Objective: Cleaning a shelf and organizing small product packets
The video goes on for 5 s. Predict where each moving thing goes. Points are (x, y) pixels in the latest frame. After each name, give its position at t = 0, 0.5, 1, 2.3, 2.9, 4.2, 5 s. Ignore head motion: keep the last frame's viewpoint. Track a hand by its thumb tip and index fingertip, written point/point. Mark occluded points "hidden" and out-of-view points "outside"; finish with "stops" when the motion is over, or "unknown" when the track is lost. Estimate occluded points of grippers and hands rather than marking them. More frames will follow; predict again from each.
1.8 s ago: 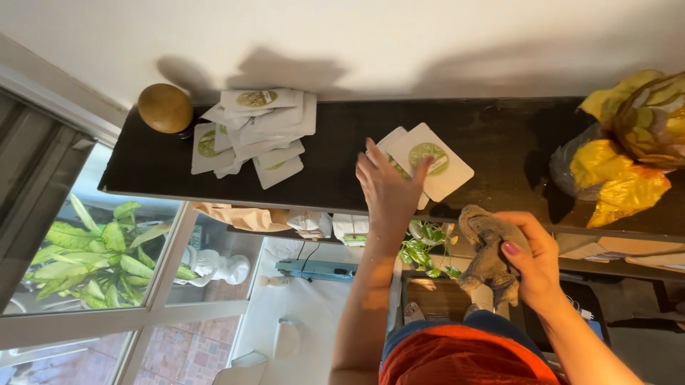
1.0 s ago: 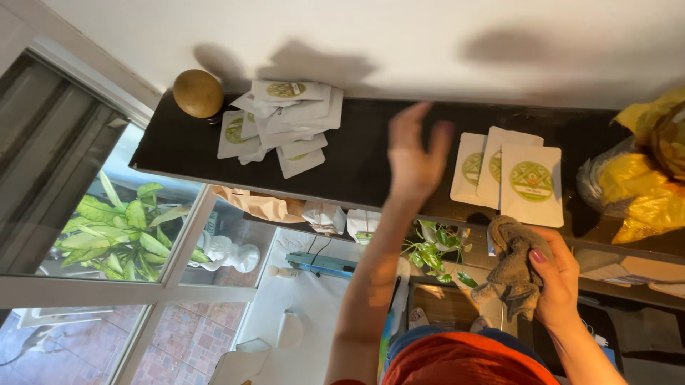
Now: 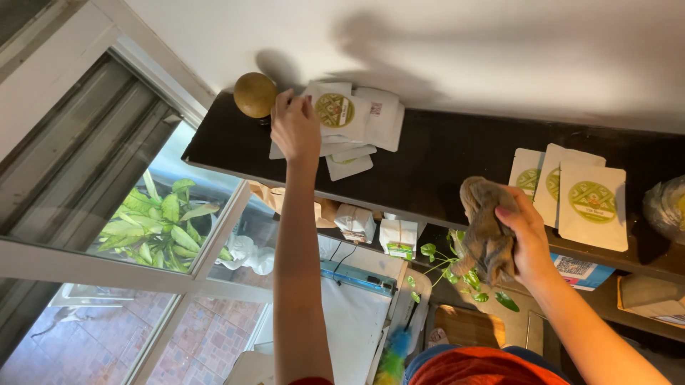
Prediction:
gray-brown cleaning cloth: (487, 230) (408, 171) (391, 178) (367, 253) (380, 247) (427, 357) (539, 335)
white packet with green label: (334, 110) (382, 160) (363, 189) (364, 269) (367, 280) (380, 376) (459, 235)
left hand: (306, 98)/(306, 104) (367, 154)/(367, 157) (369, 196)/(348, 178) (382, 282)/(362, 233) (368, 295)/(356, 259) outside (457, 259)/(435, 223)
right hand: (494, 210)/(485, 190) (424, 178)/(420, 133) (392, 167)/(403, 133) (368, 251)/(351, 215) (364, 280)/(349, 242) (395, 323)/(370, 332) (558, 346)/(548, 287)

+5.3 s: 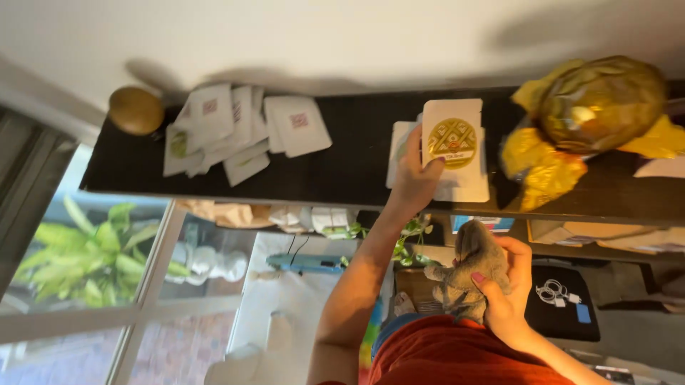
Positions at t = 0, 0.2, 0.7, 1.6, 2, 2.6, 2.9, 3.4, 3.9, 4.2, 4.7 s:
gray-brown cleaning cloth: (471, 269) (482, 270) (459, 262) (398, 217) (394, 210) (364, 189) (322, 222) (340, 283) (314, 237) (311, 227) (320, 269)
white packet with green label: (452, 141) (462, 139) (397, 93) (460, 162) stops
white packet with green label: (299, 124) (299, 124) (299, 124) (299, 124) (302, 122) (340, 168) (347, 205) (325, 227) (304, 268) (334, 284) (329, 302)
left hand: (438, 159)/(434, 125) (449, 156)/(444, 126) (399, 118)/(374, 89) (365, 226)/(367, 219) (298, 150)/(302, 161) (353, 218)/(358, 224) (358, 258)/(345, 255) (310, 275)/(298, 251) (306, 288)/(271, 254) (326, 300)/(301, 261) (320, 323)/(311, 274)
right hand: (478, 276)/(495, 244) (489, 275)/(509, 246) (464, 264)/(482, 236) (437, 203)/(438, 189) (425, 178)/(419, 175) (362, 201)/(360, 168) (357, 213)/(358, 185) (315, 244)/(317, 216) (327, 238)/(295, 220) (314, 218)/(298, 210) (313, 279)/(298, 267)

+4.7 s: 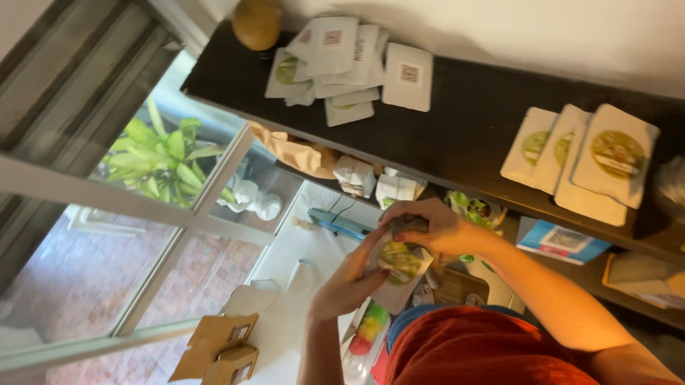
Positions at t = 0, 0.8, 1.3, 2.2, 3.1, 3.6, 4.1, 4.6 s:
gray-brown cleaning cloth: (407, 227) (621, 274) (551, 254) (450, 218) (404, 221) (415, 231) (404, 246) (471, 238)
white packet with green label: (399, 262) (623, 129) (632, 146) stops
white packet with green label: (408, 77) (408, 77) (410, 73) (413, 230) (430, 152) (360, 200) (408, 265) (391, 205)
left hand: (389, 278)/(394, 229) (615, 147)/(627, 94) (404, 93)/(376, 93) (398, 235)/(390, 230) (432, 243)/(441, 208) (374, 215)/(367, 205) (402, 260)/(406, 249) (395, 220)/(379, 193)
right hand: (395, 234)/(384, 218) outside/(682, 235) (614, 253)/(592, 200) (431, 209)/(446, 199) (434, 179)/(433, 163) (419, 200)/(414, 178) (399, 238)/(391, 216) (449, 235)/(459, 228)

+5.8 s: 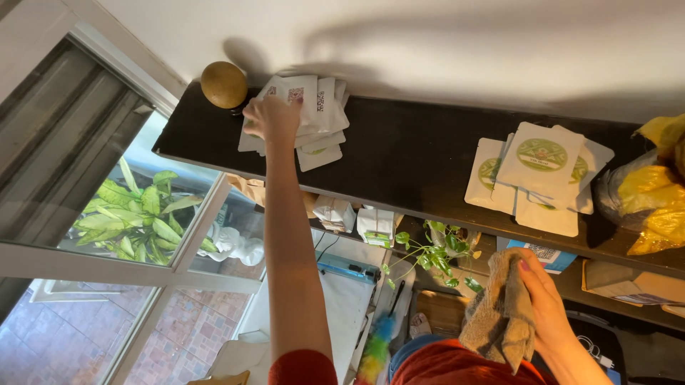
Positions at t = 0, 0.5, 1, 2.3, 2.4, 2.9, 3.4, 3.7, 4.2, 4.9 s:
gray-brown cleaning cloth: (501, 308) (466, 289) (359, 233) (355, 287) (362, 295) (374, 301) (392, 257) (438, 267) (576, 212) (555, 191)
white packet with green label: (296, 98) (277, 97) (341, 243) (350, 289) (351, 293) (371, 305) (351, 277) (371, 255) (511, 156) (484, 163)
left hand: (298, 101)/(280, 108) (290, 102)/(263, 100) (360, 249)/(364, 243) (372, 302)/(365, 264) (388, 300)/(386, 275) (393, 314)/(399, 296) (381, 295)/(352, 246) (400, 268)/(368, 238) (511, 161)/(482, 136) (339, 111)/(298, 100)
right hand: (518, 263)/(506, 262) (476, 234)/(438, 255) (368, 246)/(363, 226) (353, 300)/(332, 275) (359, 263)/(338, 242) (364, 296)/(344, 280) (390, 264)/(385, 240) (445, 253)/(425, 235) (596, 217)/(627, 180) (596, 167)/(581, 150)

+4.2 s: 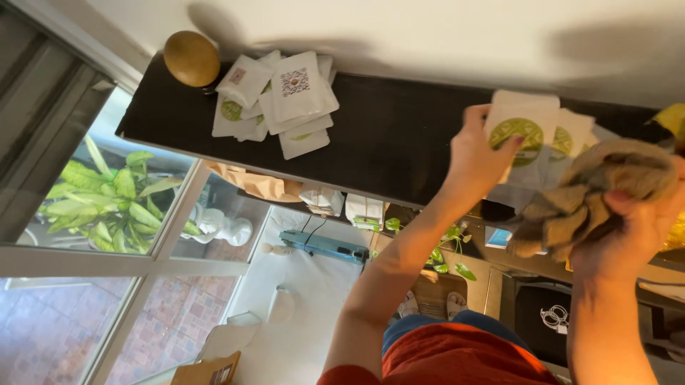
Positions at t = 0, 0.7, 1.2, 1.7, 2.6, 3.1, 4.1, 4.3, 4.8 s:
gray-brown cleaning cloth: (589, 198) (565, 174) (490, 162) (377, 176) (359, 240) (399, 268) (519, 228) (526, 220) (479, 218)
white packet with green label: (519, 136) (489, 143) (489, 143) (489, 143) (489, 143) (489, 143) hidden hidden hidden
white packet with green label: (296, 87) (301, 80) (376, 181) (387, 238) (318, 237) (321, 252) (490, 129) (486, 137) (486, 137)
white packet with green label: (323, 105) (323, 105) (323, 105) (323, 105) (323, 105) (323, 105) (323, 105) (323, 105) (306, 101)
left hand: (518, 141)/(486, 113) (329, 84)/(282, 71) (367, 189)/(366, 137) (377, 245)/(359, 192) (311, 247)/(300, 232) (316, 250)/(310, 236) (477, 123)/(458, 105) (442, 107)/(424, 79) (330, 114)/(313, 88)
right hand: (611, 203)/(647, 163) (614, 149)/(596, 129) (504, 166)/(512, 130) (404, 147)/(369, 134) (371, 261)/(349, 245) (404, 262)/(398, 231) (547, 236)/(560, 195) (565, 219)/(571, 186) (513, 206)/(505, 177)

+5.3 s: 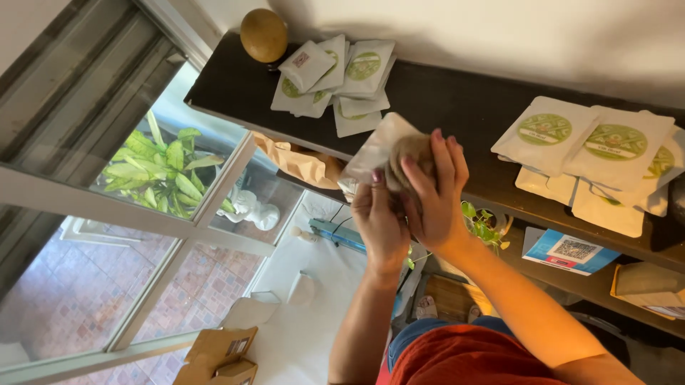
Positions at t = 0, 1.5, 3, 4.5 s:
gray-brown cleaning cloth: (412, 166) (391, 210) (424, 255) (397, 246)
white packet with green label: (382, 155) (383, 263) (388, 250) (409, 322)
left hand: (375, 166)/(391, 162) (362, 231)/(363, 212) (357, 272)/(352, 224) (402, 308)/(406, 268)
right hand: (408, 191)/(408, 158) (396, 195)/(383, 179) (397, 223)/(396, 197) (396, 227)/(383, 230)

